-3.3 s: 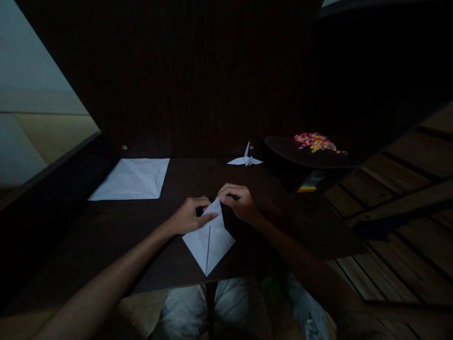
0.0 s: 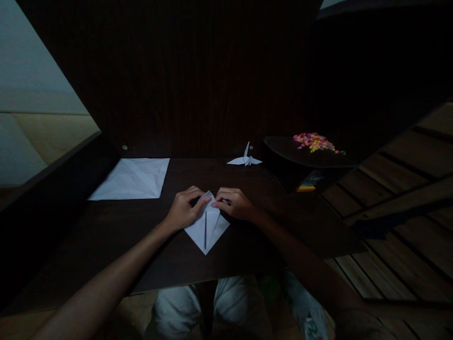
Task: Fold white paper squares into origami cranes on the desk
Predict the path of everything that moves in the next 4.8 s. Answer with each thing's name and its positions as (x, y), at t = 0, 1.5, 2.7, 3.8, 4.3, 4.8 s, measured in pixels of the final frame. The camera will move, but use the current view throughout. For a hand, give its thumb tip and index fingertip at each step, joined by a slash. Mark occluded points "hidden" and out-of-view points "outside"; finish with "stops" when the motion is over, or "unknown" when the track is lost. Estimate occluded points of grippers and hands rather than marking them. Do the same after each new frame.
partly folded white origami paper: (207, 224) (211, 218) (211, 221) (211, 220) (212, 219) (208, 209)
left hand: (210, 199)/(209, 204) (207, 207)/(197, 211) (205, 211)/(205, 211) (211, 231)/(215, 207) (212, 230)/(214, 206) (207, 203)/(204, 192)
right hand: (212, 204)/(216, 207) (214, 209)/(224, 208) (215, 209)/(219, 211) (213, 226)/(218, 211) (213, 225)/(218, 210) (214, 201)/(218, 202)

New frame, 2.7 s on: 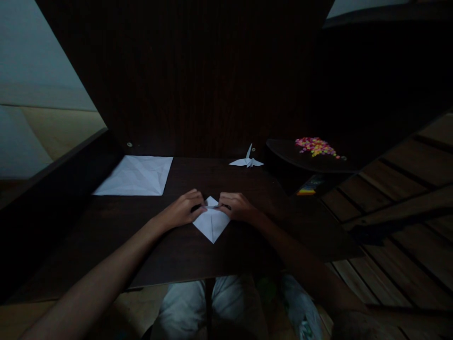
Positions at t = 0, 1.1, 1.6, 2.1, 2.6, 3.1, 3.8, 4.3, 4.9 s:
partly folded white origami paper: (212, 220) (213, 219) (213, 218) (209, 208) (213, 207) (211, 197) (210, 195) (209, 198) (207, 200)
left hand: (207, 209)/(206, 210) (212, 229)/(217, 207) (213, 229)/(216, 205) (209, 202)/(206, 191) (211, 200)/(207, 187) (205, 190)/(196, 183) (205, 193)/(205, 182) (205, 195)/(204, 188) (198, 218)/(203, 198)
right hand: (216, 208)/(220, 210) (214, 225)/(219, 210) (214, 224)/(219, 210) (216, 200)/(220, 201) (218, 195)/(223, 189) (221, 201)/(215, 187) (214, 213)/(209, 193) (222, 211)/(214, 193) (221, 212)/(216, 203)

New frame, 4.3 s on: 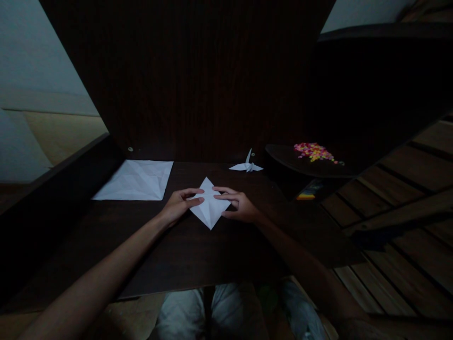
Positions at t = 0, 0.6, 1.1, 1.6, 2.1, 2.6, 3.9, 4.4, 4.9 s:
partly folded white origami paper: (209, 203) (207, 205) (207, 205) (208, 206) (209, 205) (209, 206) (212, 212) (212, 210) (216, 209)
left hand: (205, 200)/(204, 192) (198, 224)/(203, 203) (200, 216)/(201, 209) (197, 212)/(199, 214) (200, 213)/(206, 207) (201, 213)/(204, 211) (203, 205)/(205, 199) (208, 203)/(205, 193) (201, 204)/(209, 196)
right hand: (222, 216)/(214, 198) (221, 217)/(216, 208) (219, 218)/(214, 206) (218, 226)/(213, 209) (218, 226)/(213, 208) (216, 225)/(211, 208) (217, 204)/(221, 207) (218, 204)/(220, 205) (220, 201)/(223, 198)

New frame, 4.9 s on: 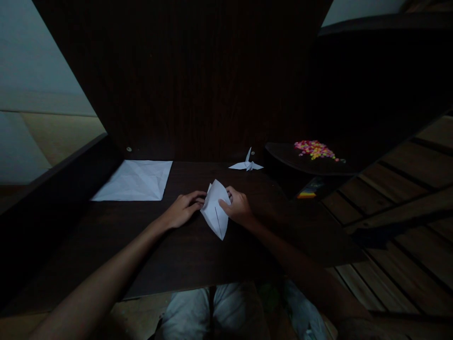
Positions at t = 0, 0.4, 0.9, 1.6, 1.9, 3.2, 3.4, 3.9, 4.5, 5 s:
left hand: (201, 204)/(209, 196) (207, 212)/(216, 200) (213, 212)/(214, 194) (202, 205)/(201, 183) (200, 204)/(200, 185) (203, 205)/(204, 190) (203, 206)/(204, 191) (205, 207)/(208, 198) (207, 209)/(210, 196) (208, 209)/(211, 191)
right hand: (220, 200)/(223, 197) (213, 208)/(222, 193) (215, 203)/(221, 195) (226, 192)/(221, 191) (219, 202)/(218, 192) (213, 213)/(214, 194) (212, 219)/(213, 190) (214, 207)/(212, 195) (213, 210)/(208, 196) (213, 212)/(207, 191)

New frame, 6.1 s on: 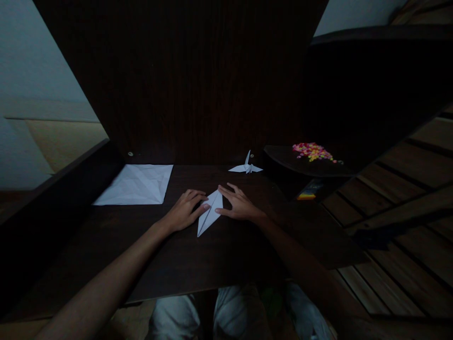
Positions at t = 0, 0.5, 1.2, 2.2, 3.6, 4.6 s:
partly folded white origami paper: (210, 211) (213, 199) (211, 201) (208, 201) (207, 194) (206, 183)
left hand: (207, 207)/(209, 201) (200, 207)/(205, 201) (197, 204)/(200, 191) (201, 207)/(202, 197) (198, 198)/(196, 191) (187, 182)/(184, 181)
right hand: (217, 212)/(217, 188) (224, 199)/(223, 188) (225, 201)/(226, 197) (228, 188)/(228, 192) (233, 185)/(231, 190) (233, 184)/(232, 187)

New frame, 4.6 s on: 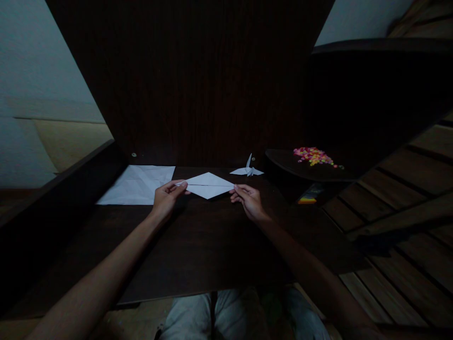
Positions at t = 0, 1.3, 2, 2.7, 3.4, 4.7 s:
partly folded white origami paper: (208, 185) (204, 220) (213, 228) (215, 228) (215, 230) (208, 241)
left hand: (189, 184)/(186, 182) (212, 206)/(214, 201) (215, 209)/(212, 210) (219, 225)/(220, 205) (220, 217)/(217, 219) (220, 220)/(213, 226)
right hand: (235, 186)/(233, 189) (224, 198)/(222, 192) (218, 200)/(219, 198) (218, 199)/(217, 200) (220, 207)/(217, 209) (218, 210)/(218, 213)

